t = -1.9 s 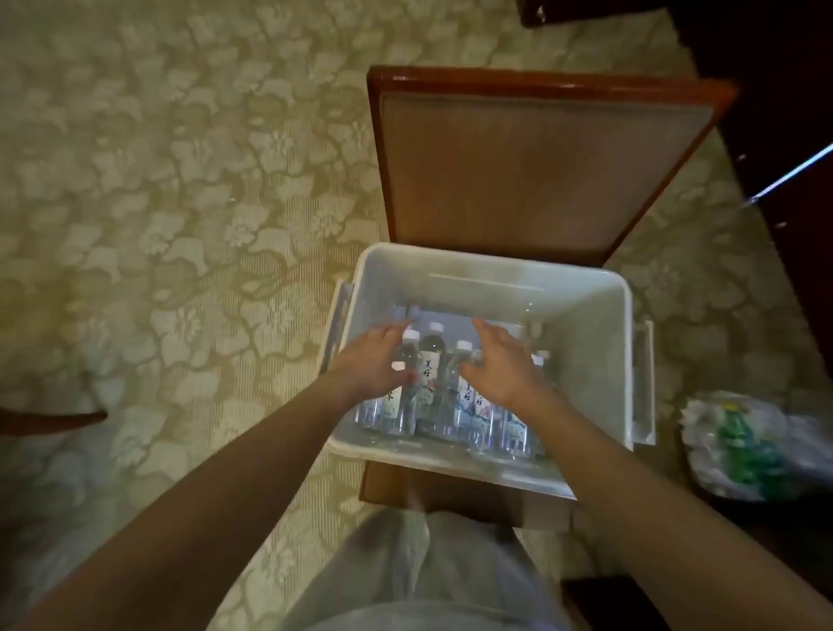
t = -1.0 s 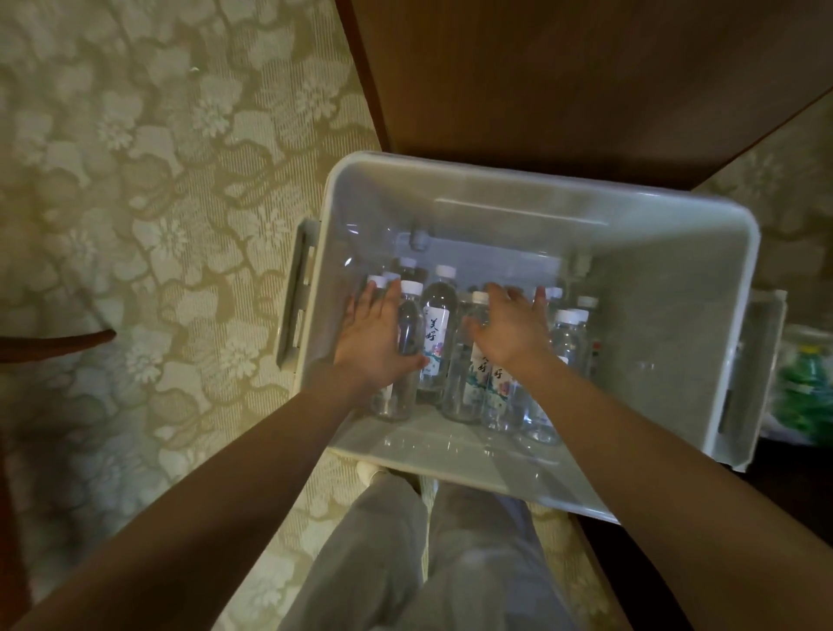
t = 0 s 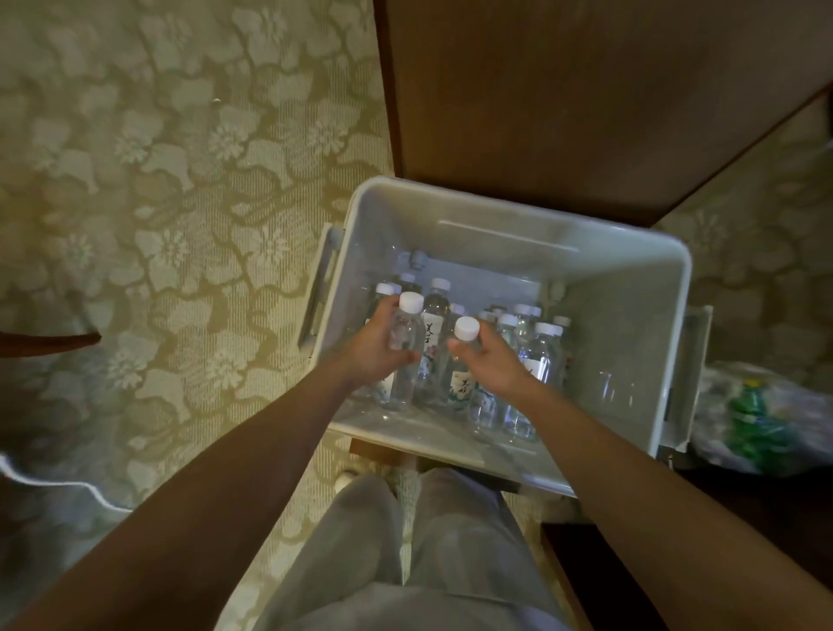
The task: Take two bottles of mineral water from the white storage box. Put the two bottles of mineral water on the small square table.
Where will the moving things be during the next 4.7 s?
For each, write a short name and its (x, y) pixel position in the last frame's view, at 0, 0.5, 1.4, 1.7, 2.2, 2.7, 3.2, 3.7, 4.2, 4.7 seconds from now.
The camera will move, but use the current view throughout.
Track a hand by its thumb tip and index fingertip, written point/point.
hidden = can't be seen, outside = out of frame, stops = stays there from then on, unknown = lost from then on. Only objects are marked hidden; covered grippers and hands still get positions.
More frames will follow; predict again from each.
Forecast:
clear water bottle with blue label: (402, 351) (347, 349) outside outside outside outside outside outside outside outside
clear water bottle with blue-pink label: (459, 366) (420, 348) outside outside outside outside outside outside outside outside
left hand: (418, 352)/(406, 294) (371, 342)/(354, 277) outside outside outside outside outside outside outside outside
right hand: (448, 337)/(457, 319) (407, 295)/(413, 287) outside outside unknown

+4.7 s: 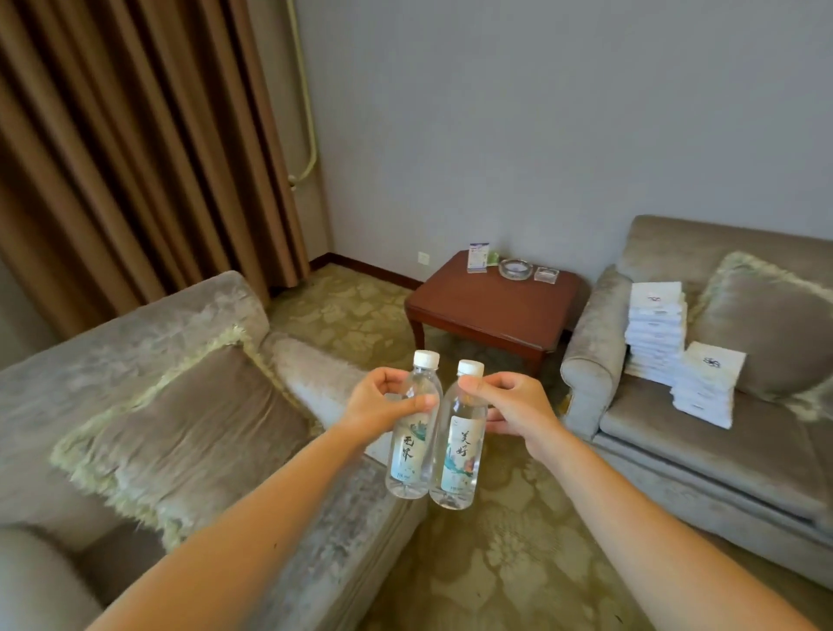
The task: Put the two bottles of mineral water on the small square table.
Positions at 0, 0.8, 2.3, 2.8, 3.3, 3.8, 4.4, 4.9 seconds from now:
clear water bottle with blue label: (415, 427) (495, 261) (468, 239) (467, 271) stops
clear water bottle with blue-pink label: (459, 436) (518, 263) (480, 239) (478, 274) stops
left hand: (435, 399)/(413, 380) (503, 259)/(486, 255) (473, 246)/(466, 241) (472, 272)/(466, 263) (471, 275)/(466, 267) (468, 287)/(465, 271) stops
right hand: (457, 379)/(467, 388) (514, 246)/(517, 253) (480, 238)/(483, 238) (478, 266)/(483, 264) (477, 267)/(482, 266) (481, 293)/(480, 280) (477, 291)/(482, 279) (475, 289)/(481, 277)

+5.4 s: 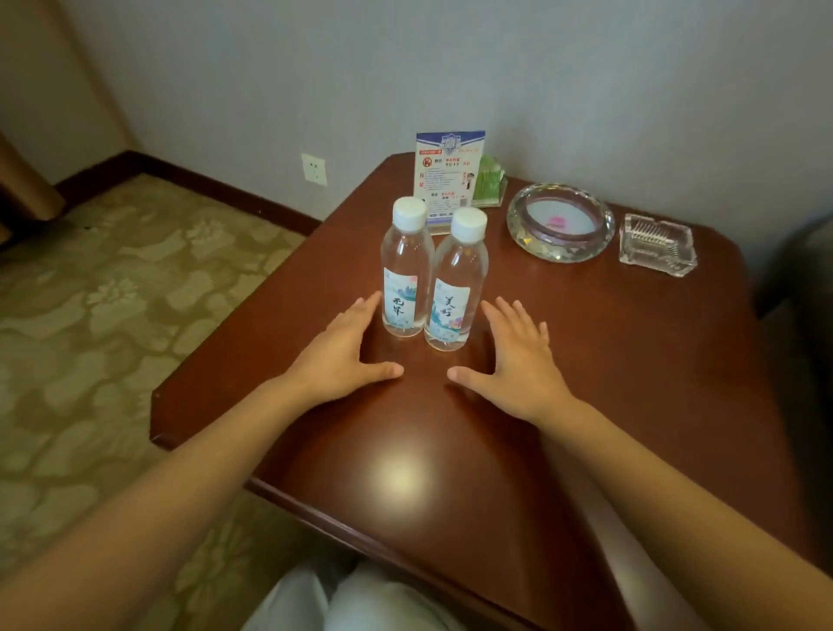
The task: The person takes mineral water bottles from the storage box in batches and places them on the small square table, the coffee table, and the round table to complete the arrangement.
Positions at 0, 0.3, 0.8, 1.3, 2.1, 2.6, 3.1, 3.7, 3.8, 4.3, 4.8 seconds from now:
left hand: (405, 370)/(378, 286) (376, 403)/(352, 300) unknown
right hand: (448, 368)/(486, 297) (455, 389)/(492, 305) unknown

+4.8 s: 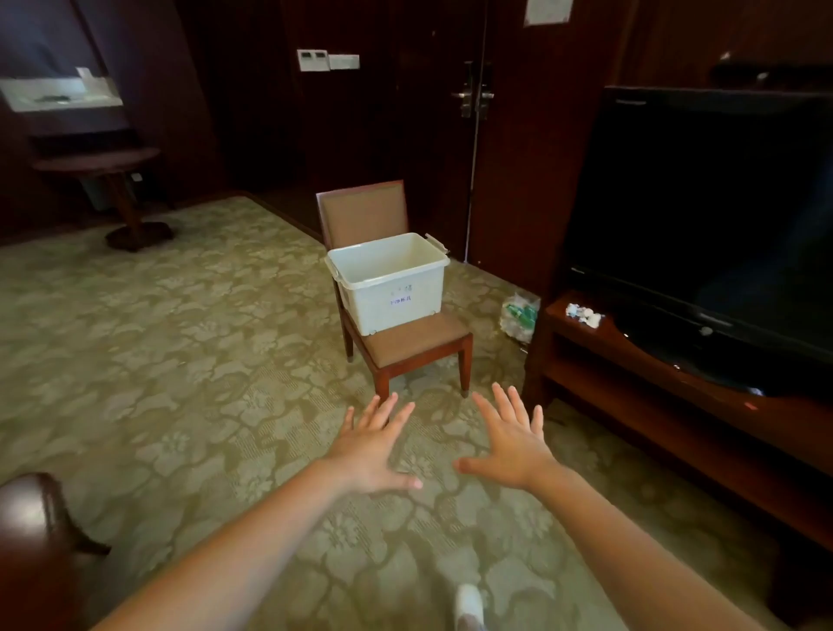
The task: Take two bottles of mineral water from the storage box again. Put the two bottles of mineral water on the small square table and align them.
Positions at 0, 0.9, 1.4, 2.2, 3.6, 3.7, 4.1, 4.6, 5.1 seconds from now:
clear water bottle with blue label: hidden hidden (357, 287) (357, 287) (366, 284) (367, 282) (364, 262) (337, 232) (287, 244)
clear water bottle with blue-pink label: hidden (371, 286) (371, 286) (371, 286) (380, 273) (380, 270) (380, 256) (352, 231) (301, 240)
left hand: (424, 482)/(412, 397) (395, 269)/(377, 241) (371, 245)/(356, 228) (363, 279)/(354, 270) (371, 291)/(355, 293) (371, 289)/(356, 292) (367, 267)/(355, 272) (339, 234)/(326, 246) (290, 248)/(274, 256)
right hand: (450, 460)/(475, 387) (400, 256)/(407, 228) (382, 235)/(388, 219) (371, 272)/(369, 270) (378, 272)/(381, 277) (377, 268)/(379, 277) (376, 254)/(373, 262) (348, 231)/(345, 237) (298, 239)/(288, 246)

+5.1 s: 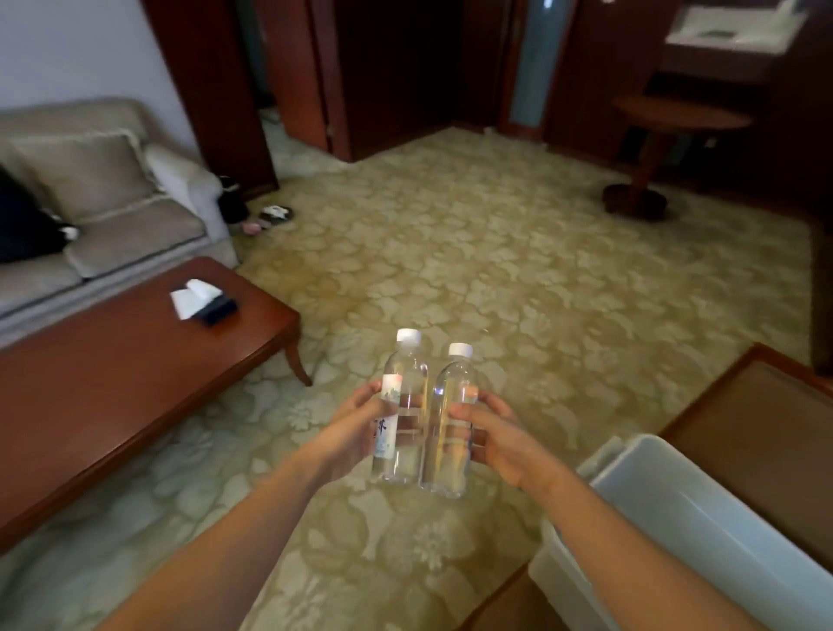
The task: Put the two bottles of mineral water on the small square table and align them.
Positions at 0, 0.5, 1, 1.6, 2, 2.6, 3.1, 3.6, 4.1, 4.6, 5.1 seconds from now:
clear water bottle with blue label: (401, 407) (96, 445) outside outside outside hidden hidden hidden hidden outside outside
clear water bottle with blue-pink label: (450, 422) (170, 433) outside outside outside hidden hidden hidden outside outside outside
left hand: (399, 416)/(404, 392) (99, 453)/(120, 420) outside outside outside unknown
right hand: (447, 415)/(451, 399) (148, 433)/(172, 404) outside outside outside unknown

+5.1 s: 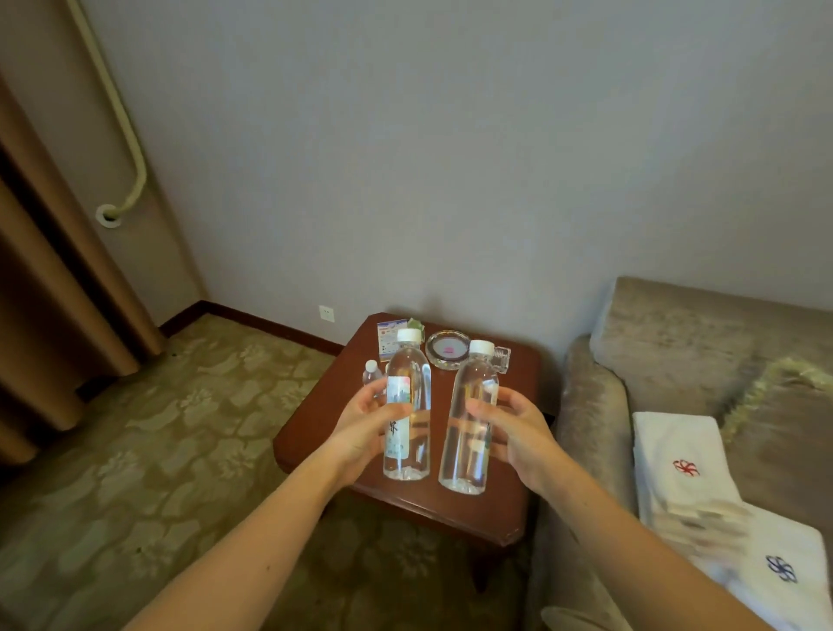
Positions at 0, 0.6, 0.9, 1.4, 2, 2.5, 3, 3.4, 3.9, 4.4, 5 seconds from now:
clear water bottle with blue label: (407, 406) (434, 381) (429, 406) (420, 412) (418, 421) (417, 423) (416, 419) (412, 409) stops
clear water bottle with blue-pink label: (471, 418) (468, 389) (462, 408) (447, 417) stops
left hand: (413, 414)/(404, 386) (444, 389)/(430, 372) (433, 416)/(424, 393) (423, 420)/(414, 398) (422, 429)/(414, 406) (415, 433)/(410, 416) (413, 436)/(411, 419) (412, 432)/(409, 412) (411, 426)/(405, 406) (411, 425)/(404, 404) (428, 437)/(431, 424)
right hand: (463, 409)/(472, 394) (462, 384)/(470, 375) (455, 410)/(465, 395) (438, 422)/(453, 402) (428, 424)/(456, 393) (416, 401)/(419, 384) (417, 397)/(419, 388) (413, 385)/(417, 376) (411, 376)/(414, 366) (408, 376)/(411, 363) (436, 393)/(435, 388)

